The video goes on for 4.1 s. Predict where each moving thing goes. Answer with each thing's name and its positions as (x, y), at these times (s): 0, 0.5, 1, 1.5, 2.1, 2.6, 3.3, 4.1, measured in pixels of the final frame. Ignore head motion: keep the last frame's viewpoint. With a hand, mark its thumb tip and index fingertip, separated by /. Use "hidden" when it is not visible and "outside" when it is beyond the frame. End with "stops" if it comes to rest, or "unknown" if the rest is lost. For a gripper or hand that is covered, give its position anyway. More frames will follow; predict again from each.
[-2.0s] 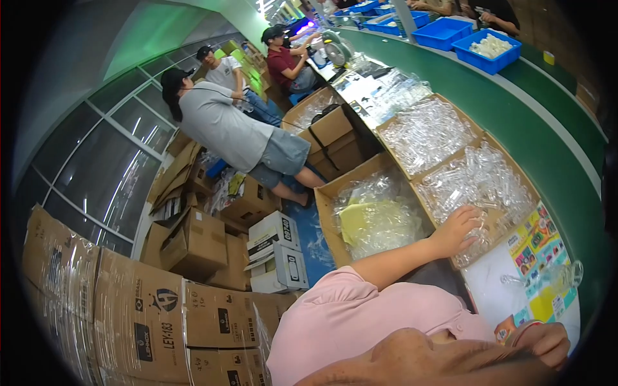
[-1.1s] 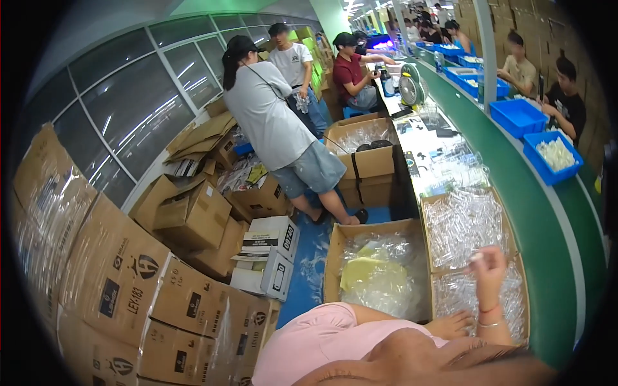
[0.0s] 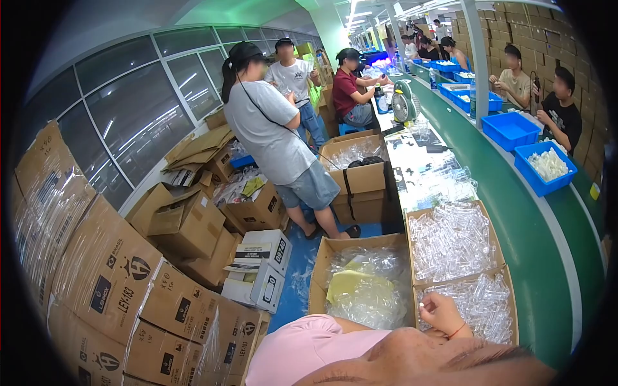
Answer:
small white earbud: (422, 305) (421, 306) (422, 307) (422, 307) (420, 307) (434, 300) (430, 302) (427, 301)
left hand: (441, 347)/(454, 339) (438, 352)/(451, 346) (437, 358)/(450, 352) (435, 362)/(450, 351) (436, 358)/(451, 350) (352, 265)/(353, 255) (303, 274)/(295, 266) (325, 309)/(327, 296)

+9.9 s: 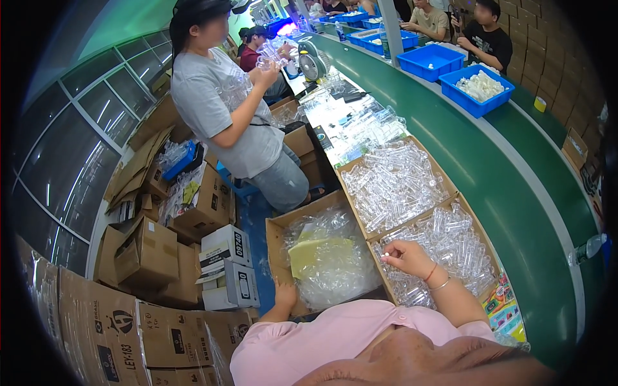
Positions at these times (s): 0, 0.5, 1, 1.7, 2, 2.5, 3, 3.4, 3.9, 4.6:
small white earbud: (386, 255) (388, 249) (424, 273) (425, 328) (425, 344) hidden hidden hidden hidden hidden
left hand: (293, 289)/(292, 289) (301, 287)/(299, 286) (284, 318)/(317, 312) (224, 368)/(234, 379) (238, 382)/(234, 378) outside outside outside outside (449, 301)/(459, 287)
right hand: (383, 260)/(387, 254) (387, 253)/(389, 250) (420, 276)/(422, 273) (424, 328)/(427, 327) (426, 344)/(429, 343) (431, 345)/(433, 344) stops

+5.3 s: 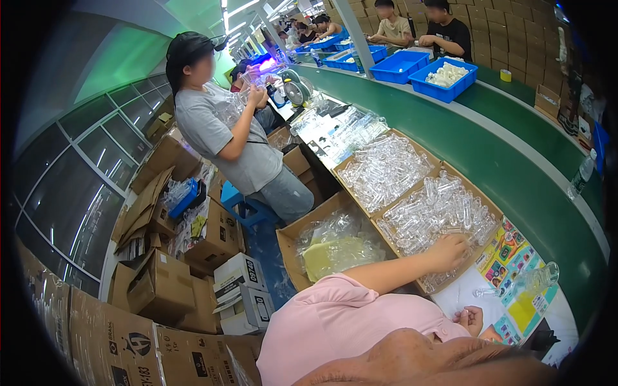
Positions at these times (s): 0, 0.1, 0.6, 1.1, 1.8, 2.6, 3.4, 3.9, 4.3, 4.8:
left hand: (461, 261)/(467, 247) (461, 261)/(467, 247) (461, 263)/(467, 249) (461, 263)/(467, 249) (460, 263)/(468, 248) (460, 263)/(467, 248) (462, 262)/(467, 248) (461, 260)/(469, 245) (461, 248)/(465, 238) (463, 248)/(465, 239)

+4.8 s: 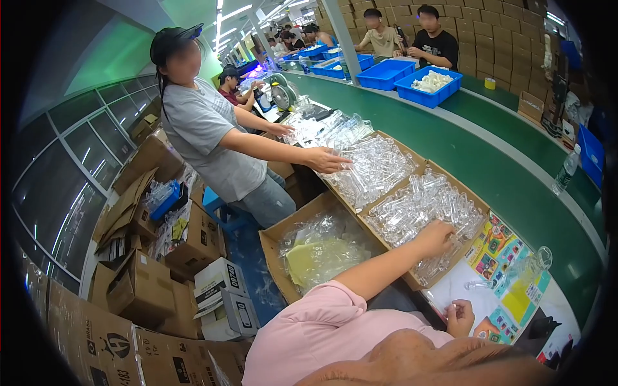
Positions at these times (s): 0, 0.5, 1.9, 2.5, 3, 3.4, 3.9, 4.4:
left hand: (451, 242)/(452, 234) (449, 241)/(452, 234) (314, 120)/(295, 107) (323, 118)/(305, 99) (329, 119)/(310, 102) (409, 191)/(406, 177) (426, 215)/(424, 195) (422, 211)/(416, 204)

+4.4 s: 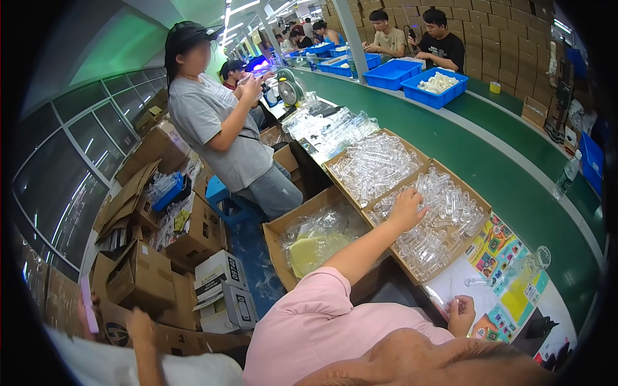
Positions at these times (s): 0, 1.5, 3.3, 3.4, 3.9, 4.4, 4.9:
left hand: (425, 208)/(420, 202) (419, 186)/(407, 188) (419, 207)/(421, 190) (419, 207)/(421, 190) (422, 213)/(422, 193) (429, 214)/(428, 195) unknown
right hand: (454, 301)/(456, 299) (451, 304)/(454, 303) (541, 362)/(543, 362) (542, 362)/(543, 362) (536, 369)/(540, 367) (516, 331)/(523, 329) (465, 320)/(467, 315)

